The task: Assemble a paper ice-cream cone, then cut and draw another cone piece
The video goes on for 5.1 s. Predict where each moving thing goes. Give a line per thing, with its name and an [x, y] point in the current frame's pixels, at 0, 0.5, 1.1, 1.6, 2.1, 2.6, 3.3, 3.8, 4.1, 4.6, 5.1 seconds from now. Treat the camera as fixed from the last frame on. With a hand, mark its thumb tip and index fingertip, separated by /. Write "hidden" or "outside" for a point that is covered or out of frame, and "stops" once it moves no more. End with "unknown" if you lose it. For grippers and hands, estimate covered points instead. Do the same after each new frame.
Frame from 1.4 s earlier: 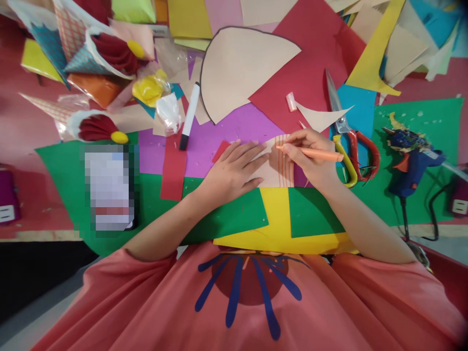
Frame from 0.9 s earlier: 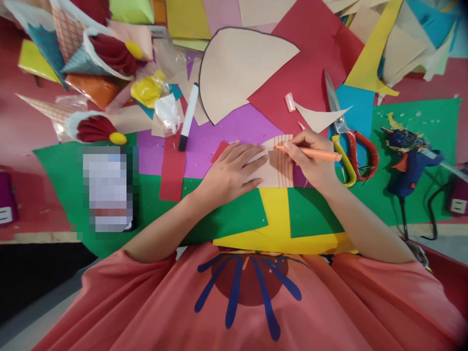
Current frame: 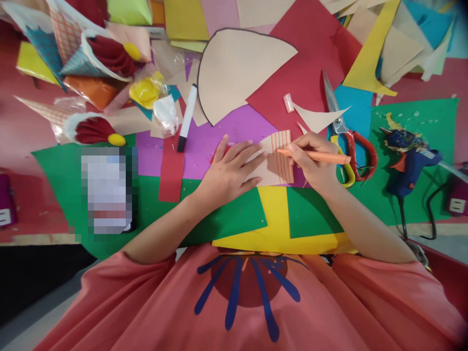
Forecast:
orange marker pen: [314, 156] [307, 154] [317, 156] [309, 157] [308, 157] [307, 160] [323, 149] [315, 151] [312, 152] stops
beige paper cone piece with orange stripes: [271, 161] [271, 159] [272, 159] [270, 156] [270, 155] [270, 155] [270, 155] [275, 176] stops
left hand: [261, 178]/[268, 157] [262, 178]/[267, 155] [261, 178]/[266, 154] [261, 176]/[264, 152] [260, 176]/[264, 152] [260, 175]/[264, 151] [260, 176]/[264, 152] [264, 190]/[271, 170] stops
right hand: [288, 145]/[294, 157] [280, 147]/[287, 159] [287, 149]/[298, 164] [281, 150]/[292, 164] [281, 155]/[295, 167] [279, 161]/[291, 172] [296, 146]/[298, 160] [292, 137]/[285, 147] [286, 143]/[282, 152] stops

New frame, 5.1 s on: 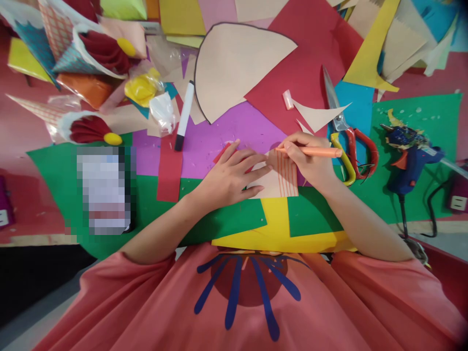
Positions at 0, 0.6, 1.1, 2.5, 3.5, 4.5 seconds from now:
orange marker pen: [309, 151] [318, 151] [306, 155] [305, 156] [306, 163] [306, 160]
beige paper cone piece with orange stripes: [274, 175] [274, 171] [272, 164] [271, 160] [270, 155] [270, 155]
left hand: [262, 186]/[271, 169] [262, 184]/[270, 166] [260, 180]/[267, 158] [258, 173]/[265, 157] [256, 169]/[266, 151] [257, 169]/[266, 151]
right hand: [283, 142]/[280, 154] [291, 137]/[285, 150] [279, 150]/[279, 153] [278, 151]/[279, 156] [281, 155]/[276, 155] [278, 159]/[281, 169]

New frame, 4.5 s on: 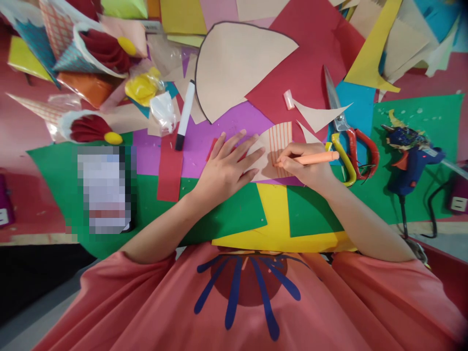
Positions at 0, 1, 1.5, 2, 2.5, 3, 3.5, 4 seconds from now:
orange marker pen: [307, 160] [305, 165] [309, 153] [298, 131] [300, 127] [299, 126] [297, 127] [302, 134]
right hand: [278, 159]/[281, 169] [279, 169]/[286, 178] [282, 146]/[279, 144] [272, 124]/[269, 130] [270, 119]/[271, 132] [270, 122]/[272, 136] [268, 125]/[274, 139] [274, 129]/[274, 141]

